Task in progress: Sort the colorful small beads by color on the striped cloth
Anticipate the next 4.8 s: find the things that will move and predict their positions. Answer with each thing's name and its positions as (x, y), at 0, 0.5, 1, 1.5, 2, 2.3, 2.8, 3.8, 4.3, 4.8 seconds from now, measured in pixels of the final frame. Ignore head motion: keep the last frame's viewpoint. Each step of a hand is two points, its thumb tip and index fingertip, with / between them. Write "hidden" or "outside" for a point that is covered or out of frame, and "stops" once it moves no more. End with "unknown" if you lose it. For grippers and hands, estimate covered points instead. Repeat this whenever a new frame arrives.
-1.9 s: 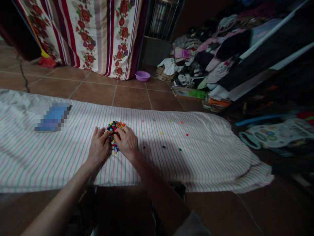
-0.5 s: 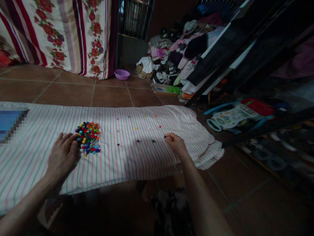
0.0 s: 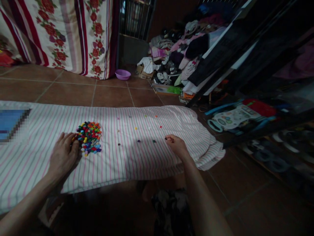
orange bead: hidden hidden hidden hidden hidden hidden (97, 130) (104, 127) (155, 114) hidden
right hand: (169, 141)/(164, 139) (170, 137)/(166, 138) (168, 130)/(166, 132) (129, 130)/(124, 129) (106, 134)/(100, 133) (104, 133)/(100, 131) (100, 133)/(98, 133) (108, 130)/(106, 128) (156, 116)/(154, 115) unknown

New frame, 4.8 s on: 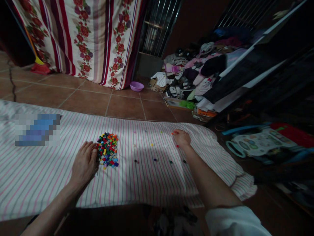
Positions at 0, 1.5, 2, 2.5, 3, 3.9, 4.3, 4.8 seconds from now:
lime green bead: hidden hidden hidden hidden (112, 142) (126, 137) (157, 131) (160, 132)
left hand: (96, 156)/(100, 150) (96, 150)/(98, 144) stops

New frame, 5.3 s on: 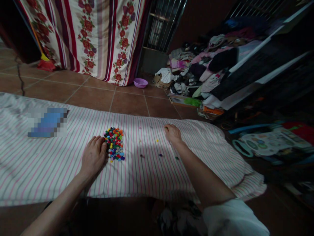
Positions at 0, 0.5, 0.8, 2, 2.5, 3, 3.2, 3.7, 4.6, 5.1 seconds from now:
gray bead: hidden hidden hidden hidden (122, 139) (131, 134) (145, 128) (152, 128) (152, 127) hidden
right hand: (167, 130)/(164, 128) (166, 129)/(164, 129) (154, 127)/(151, 126) (121, 143)/(121, 143) (123, 142)/(122, 140) (132, 137)/(130, 135) (146, 130)/(143, 129) (155, 130)/(152, 128) (154, 130)/(151, 127) (143, 134)/(139, 133)

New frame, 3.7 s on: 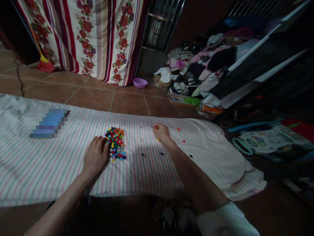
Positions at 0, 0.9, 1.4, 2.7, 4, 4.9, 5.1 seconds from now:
pink bead: hidden hidden hidden hidden hidden (113, 154) (121, 144)
right hand: (155, 129)/(153, 128) (154, 129)/(152, 126) (144, 133)/(140, 133) (124, 151)/(122, 151) (123, 149)/(119, 149) (116, 155)/(114, 156) (123, 146)/(122, 147)

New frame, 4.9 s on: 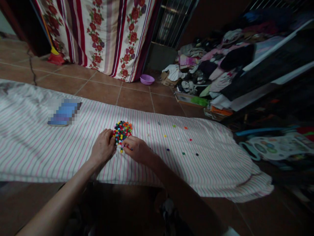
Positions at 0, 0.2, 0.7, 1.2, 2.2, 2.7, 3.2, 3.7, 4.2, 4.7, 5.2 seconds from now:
pink bead: (123, 146) (131, 137) (151, 124) (150, 123) stops
cream bead: hidden hidden hidden hidden hidden hidden hidden hidden (129, 135) (128, 136) (147, 131)
right hand: (125, 147)/(123, 148) (132, 140)/(130, 140) (153, 125)/(151, 125) (151, 124)/(148, 124) (151, 125)/(148, 123) (140, 136)/(137, 137) (133, 138)/(128, 138) (131, 139)/(128, 139) (130, 139)/(127, 137) (129, 138)/(126, 137) (147, 131)/(146, 131)

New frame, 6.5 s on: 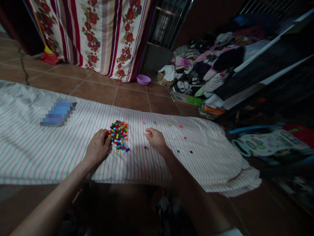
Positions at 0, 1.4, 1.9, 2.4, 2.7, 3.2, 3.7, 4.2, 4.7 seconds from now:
orange bead: hidden (128, 139) (141, 136) (182, 127) (182, 128) (181, 127) stops
left hand: (109, 137)/(110, 134) (109, 137)/(110, 135) (108, 138)/(110, 136) (108, 139)/(110, 136) (108, 138)/(109, 135) (109, 137)/(109, 134) (108, 137)/(110, 134) (109, 137)/(111, 133) (111, 142)/(116, 133)
right hand: (147, 134)/(145, 132) (129, 141)/(125, 140) (141, 137)/(138, 136) (183, 129)/(181, 128) (185, 131)/(184, 130) (182, 128)/(180, 130) (175, 125)/(172, 124) (131, 143)/(127, 143) (125, 149)/(122, 148)

